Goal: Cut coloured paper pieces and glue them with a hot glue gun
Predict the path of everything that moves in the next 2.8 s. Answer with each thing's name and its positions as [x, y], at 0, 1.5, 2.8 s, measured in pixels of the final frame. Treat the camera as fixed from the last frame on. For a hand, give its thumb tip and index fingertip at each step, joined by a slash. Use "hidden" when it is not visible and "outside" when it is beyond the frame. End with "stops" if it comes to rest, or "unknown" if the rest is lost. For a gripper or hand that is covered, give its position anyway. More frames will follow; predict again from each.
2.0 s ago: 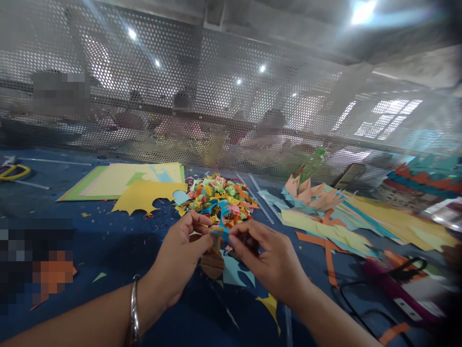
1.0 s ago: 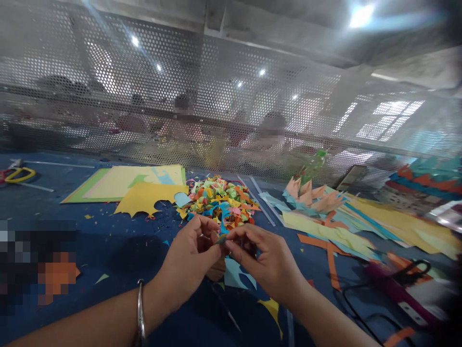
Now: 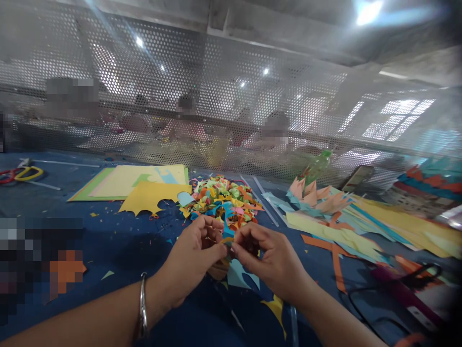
left hand: [230, 248]/[224, 231] [232, 244]/[221, 231] [226, 249]/[224, 241]
right hand: [237, 247]/[238, 253] [235, 245]/[237, 253] [233, 244]/[233, 238]

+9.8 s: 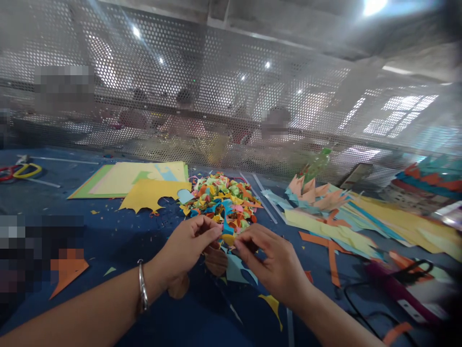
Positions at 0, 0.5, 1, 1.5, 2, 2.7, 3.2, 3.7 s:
dark blue hot glue gun: hidden [289, 249] [289, 249] [289, 249] [289, 249] [289, 249] [289, 249] [292, 268]
left hand: [224, 229]/[221, 234] [228, 234]/[221, 233] [227, 232]/[225, 230] [229, 236]/[226, 233] [229, 237]/[225, 235] [225, 239]/[228, 227] [216, 236]/[224, 223] [219, 234]/[221, 223]
right hand: [240, 242]/[239, 253] [236, 245]/[232, 246] [232, 248]/[231, 250] [232, 247]/[231, 249] [233, 246]/[231, 250] [234, 245]/[233, 250] [233, 246]/[233, 246] [301, 280]/[297, 264]

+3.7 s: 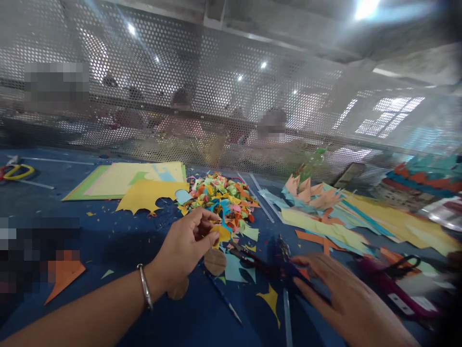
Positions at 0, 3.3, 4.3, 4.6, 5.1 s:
small yellow and blue paper cutout: [221, 233] [228, 256] [222, 232] [221, 236] [231, 246]
dark blue hot glue gun: [289, 266] [276, 285] [300, 260] [292, 272] hidden
left hand: [218, 235]/[219, 223] [221, 257]/[221, 262] [218, 241]/[219, 240] [220, 233]/[218, 237] [228, 239]/[224, 244]
right hand: [297, 277]/[294, 262] [274, 294]/[267, 296] [304, 269]/[301, 261] [307, 282]/[296, 268] [240, 245]/[236, 251]

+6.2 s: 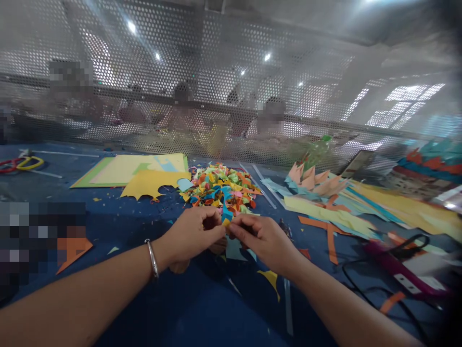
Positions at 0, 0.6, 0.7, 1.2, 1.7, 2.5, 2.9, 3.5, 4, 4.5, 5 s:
small yellow and blue paper cutout: [226, 224] [210, 240] [197, 244] [183, 242] stops
dark-handled thread snips: [253, 241] [253, 241] [253, 241] [253, 241] [253, 241] [253, 241] [253, 241] [253, 241] [242, 232] [245, 230] [257, 214]
yellow paper strip: hidden hidden hidden hidden hidden hidden hidden hidden hidden [197, 210] [205, 204]
left hand: [224, 229]/[220, 234] [212, 233]/[209, 239] [202, 238]/[196, 244] [198, 222]/[193, 227] [219, 247]/[225, 220] [191, 220]/[190, 218] [190, 222]/[189, 217] [185, 210]/[187, 205] [191, 213]/[191, 213] [195, 219]/[195, 218] [214, 207]/[211, 185]
right hand: [231, 226]/[231, 238] [230, 227]/[234, 238] [231, 227]/[234, 237] [231, 228]/[235, 237] [233, 226]/[233, 234] [227, 249]/[223, 248] [228, 246]/[224, 245] [243, 222]/[244, 230] [248, 242]/[250, 245] [251, 233]/[253, 236] [258, 213]/[260, 217]

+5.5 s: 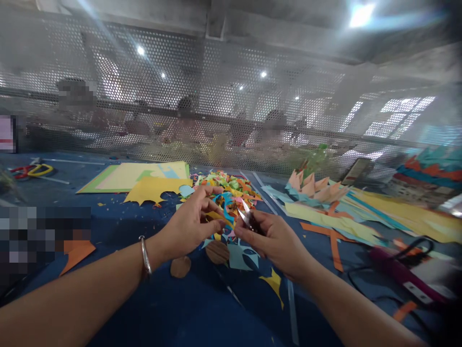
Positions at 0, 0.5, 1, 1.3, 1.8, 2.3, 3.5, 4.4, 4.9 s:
dark-handled thread snips: [249, 220] [247, 215] [236, 219] [236, 220] [236, 218] [236, 220] stops
yellow paper strip: [219, 219] [217, 209] [214, 205] [213, 203] [215, 204] [214, 206] [216, 206] [216, 209] [219, 211]
left hand: [229, 226]/[223, 195] [227, 216]/[223, 211] [219, 208]/[216, 204] [219, 208]/[215, 203] [221, 208]/[214, 203] [225, 212]/[216, 208] [226, 211]/[222, 202] [229, 216]/[218, 210] [230, 219]/[219, 210]
right hand: [234, 228]/[239, 233] [237, 220]/[242, 231] [236, 223]/[237, 239] [237, 223]/[235, 239] [237, 222]/[237, 239] [239, 222]/[240, 240] [239, 223]/[245, 243] stops

